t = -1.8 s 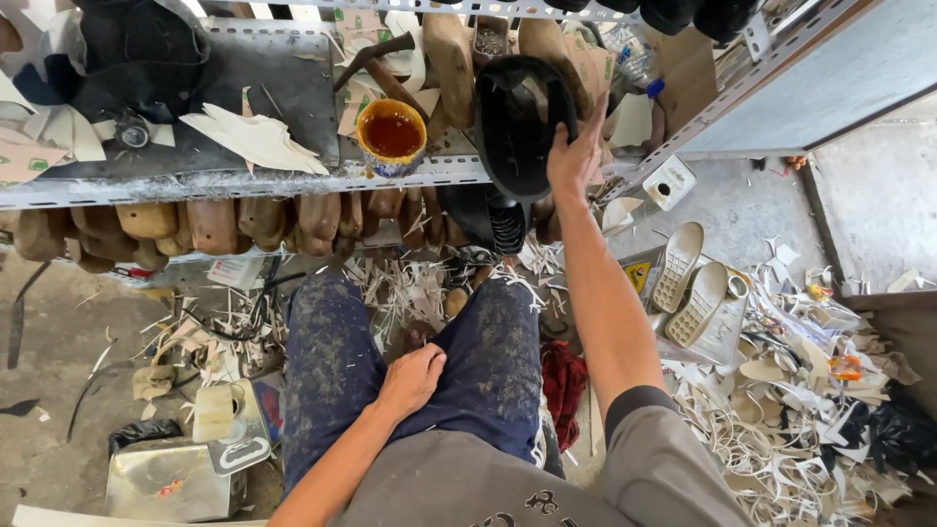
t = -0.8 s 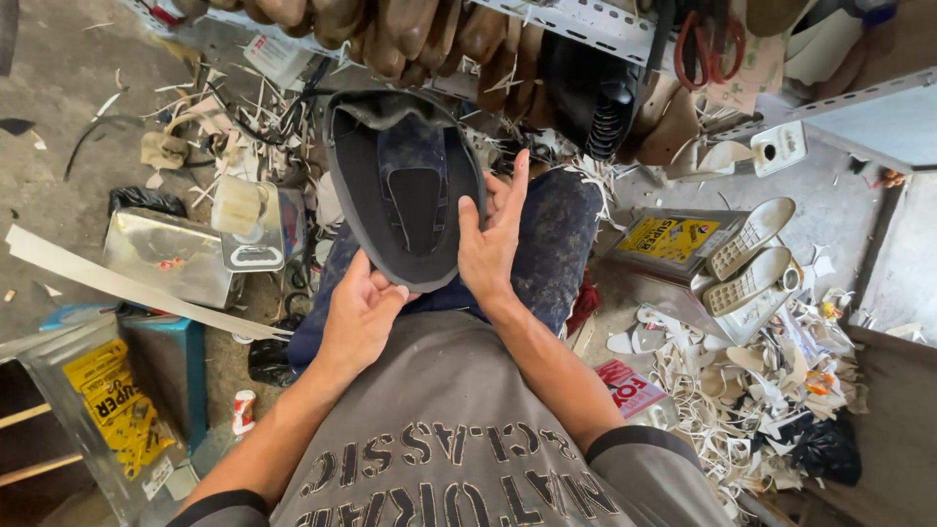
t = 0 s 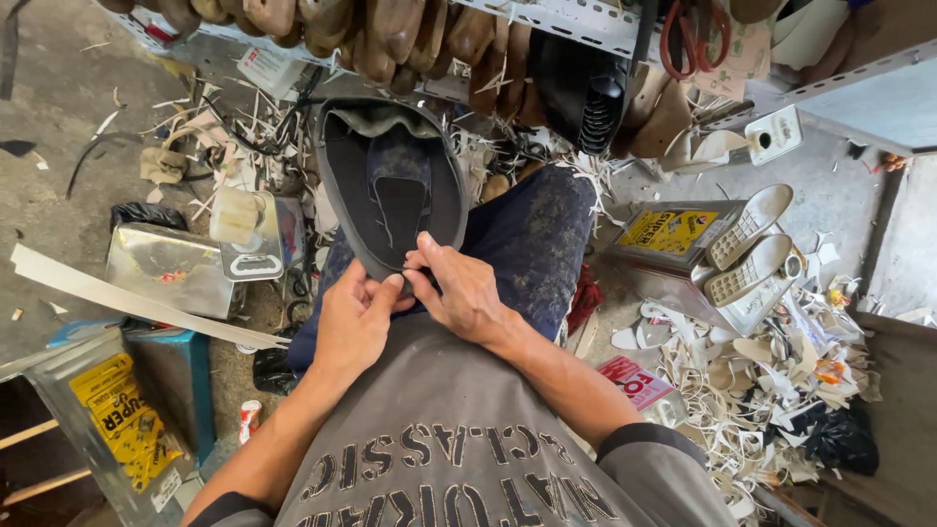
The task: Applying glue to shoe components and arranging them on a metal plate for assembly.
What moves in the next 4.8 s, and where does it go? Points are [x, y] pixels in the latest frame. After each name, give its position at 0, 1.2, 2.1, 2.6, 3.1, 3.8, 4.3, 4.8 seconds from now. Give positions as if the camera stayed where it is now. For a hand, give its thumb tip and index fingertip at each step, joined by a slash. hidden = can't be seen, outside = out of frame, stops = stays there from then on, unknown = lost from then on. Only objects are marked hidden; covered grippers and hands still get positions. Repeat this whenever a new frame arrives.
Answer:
black leather shoe upper: [392, 190] [391, 192] [365, 243] [343, 214] [333, 224] [344, 207] [332, 202] [365, 259]
left hand: [394, 280]/[394, 256] [394, 270]/[408, 284] [395, 213]/[409, 203] [362, 185]/[334, 192] [363, 177]/[352, 176] [371, 164]/[362, 157] [366, 161]/[374, 190] [437, 227]/[413, 239]
right hand: [411, 273]/[419, 234] [406, 281]/[420, 209] [430, 240]/[461, 167] [404, 207]/[429, 141] [380, 227]/[391, 164] [544, 3]/outside outside [481, 224]/[451, 199]

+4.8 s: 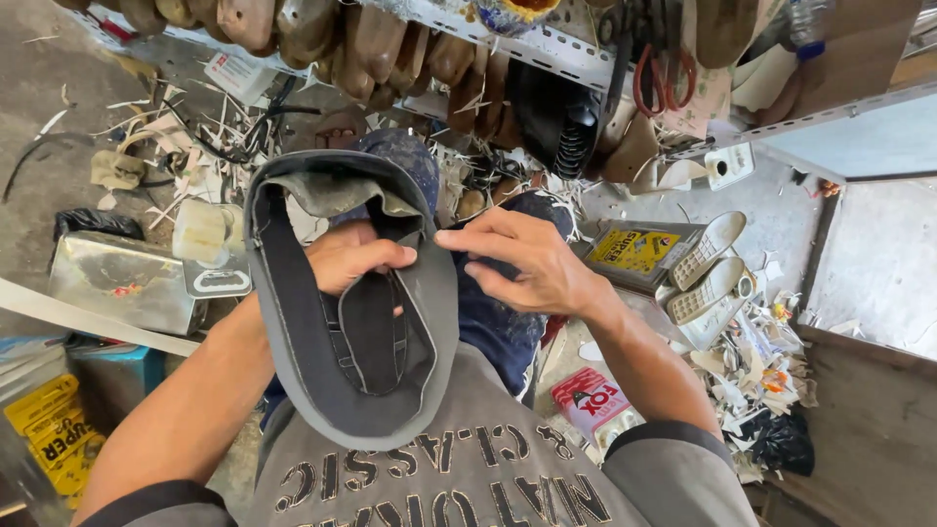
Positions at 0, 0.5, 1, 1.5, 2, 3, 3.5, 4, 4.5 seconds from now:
black leather shoe upper: [351, 293] [337, 298] [334, 238] [330, 243] [325, 226] [322, 266] [316, 262] [305, 231] [340, 223]
left hand: [425, 263]/[401, 272] [411, 233]/[418, 221] [356, 201]/[328, 177] [354, 229]/[335, 188] [354, 188]/[337, 191] [411, 205]/[407, 212] [387, 225]/[386, 232] [369, 201]/[368, 214] [364, 183]/[362, 160]
right hand: [471, 262]/[443, 239] [458, 283]/[433, 273] [424, 231]/[381, 180] [431, 290]/[398, 275] [497, 26]/outside [459, 286]/[431, 275] [455, 280]/[420, 268] [451, 294]/[424, 287] [500, 21]/outside

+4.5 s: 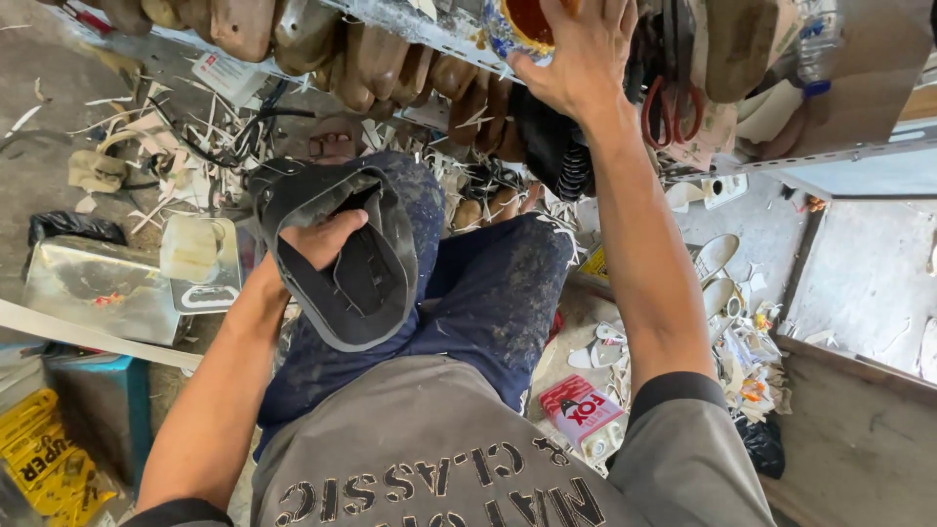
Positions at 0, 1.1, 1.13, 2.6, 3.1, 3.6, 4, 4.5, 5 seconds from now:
black leather shoe upper: [337, 253] [336, 256] [336, 256] [320, 249] [316, 253] [318, 275] [295, 258] [318, 257] [320, 250]
left hand: [363, 214]/[361, 186] [356, 231]/[362, 221] [355, 229]/[362, 219] [347, 225]/[358, 213] [357, 219]/[349, 210] [365, 239]/[352, 225] [368, 234]/[347, 220] [390, 233]/[347, 217] [396, 227]/[355, 202]
right hand: [510, 52]/outside [394, 254]/[372, 228] [398, 254]/[377, 230] [409, 303]/[385, 274] [439, 317]/[418, 299] [422, 255]/[499, 202] [383, 259]/[397, 217] [486, 194]/[535, 131] [518, 52]/[527, 13]

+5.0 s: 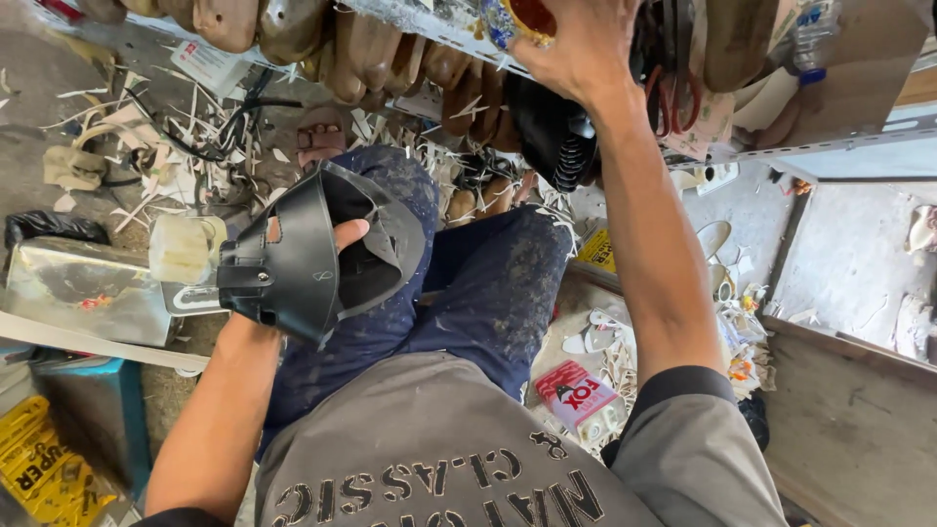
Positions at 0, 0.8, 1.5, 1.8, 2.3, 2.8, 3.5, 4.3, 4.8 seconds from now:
black leather shoe upper: [319, 252] [309, 233] [308, 233] [296, 233] [297, 248] [303, 247] [311, 254] [334, 267] [329, 264]
left hand: [398, 227]/[353, 201] [382, 203]/[339, 173] [380, 210]/[345, 166] [353, 206]/[345, 164] [357, 217]/[329, 187] [373, 217]/[329, 201] [355, 207]/[340, 184] [309, 234]/[289, 212] [305, 229]/[283, 206]
right hand: [519, 43]/[528, 1] [410, 251]/[382, 212] [411, 245]/[385, 203] [413, 270]/[380, 242] [426, 263]/[403, 218] [439, 267]/[419, 224] [426, 291]/[408, 273] [387, 267]/[387, 223] [541, 79]/[584, 20]

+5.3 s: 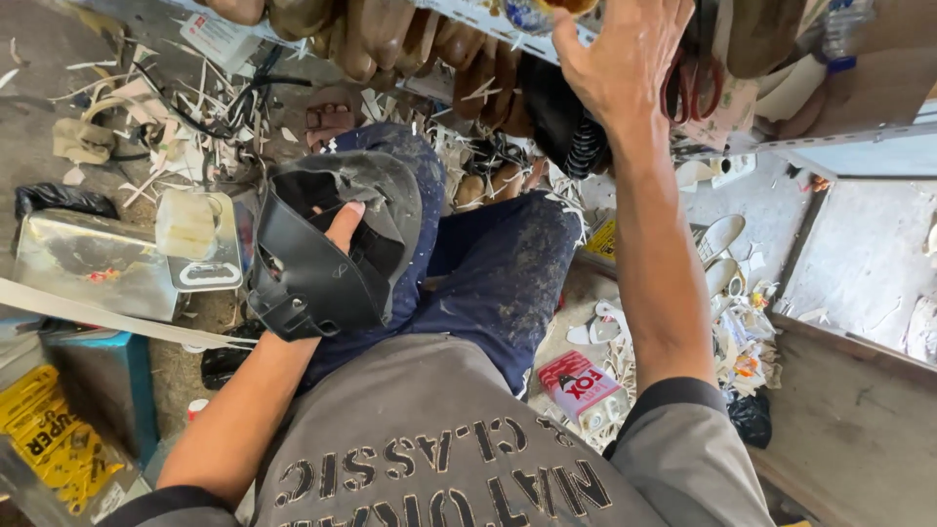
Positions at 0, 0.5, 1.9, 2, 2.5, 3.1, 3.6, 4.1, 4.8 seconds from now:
black leather shoe upper: [331, 242] [331, 233] [314, 226] [318, 224] [320, 224] [320, 231] stops
left hand: [363, 180]/[327, 154] [389, 186]/[344, 160] [355, 177]/[300, 157] [353, 176]/[297, 157] [344, 169]/[289, 155] [333, 170]/[280, 159] [321, 163]/[272, 157] [311, 152]/[263, 148] [287, 153]/[247, 156]

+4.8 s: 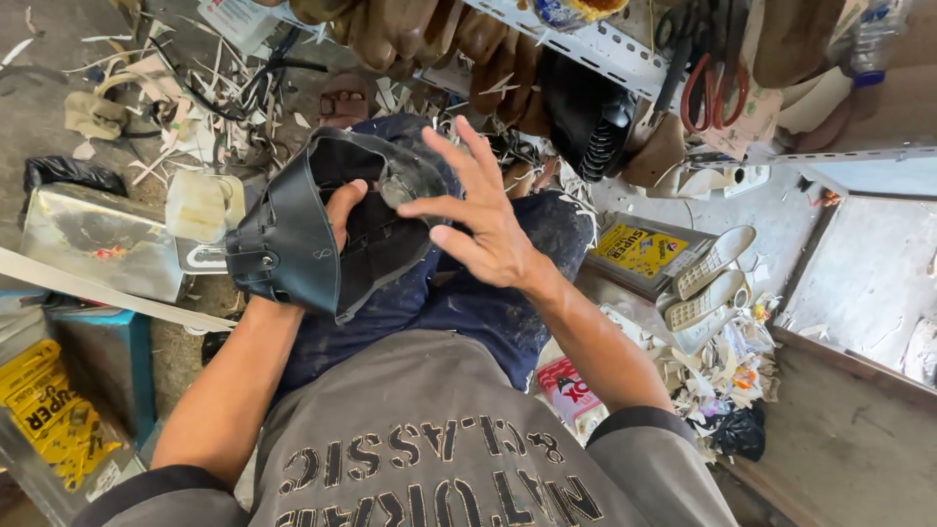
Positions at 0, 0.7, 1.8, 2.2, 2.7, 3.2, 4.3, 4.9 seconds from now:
black leather shoe upper: [334, 222] [324, 228] [373, 224] [363, 222] [384, 206] [378, 195] [369, 196] [365, 196]
left hand: [302, 138]/[259, 138] [321, 162]/[285, 161] [425, 229]/[393, 219] [421, 217]/[399, 211] [410, 203]/[385, 215] [403, 197]/[387, 166] [436, 178]/[406, 156] [394, 185]/[390, 208]
right hand: [431, 230]/[398, 209] [454, 239]/[503, 165] [437, 240]/[529, 195] [422, 248]/[454, 189] [592, 60]/[636, 0] [599, 46]/outside [441, 234]/[429, 192] [418, 274]/[397, 239]

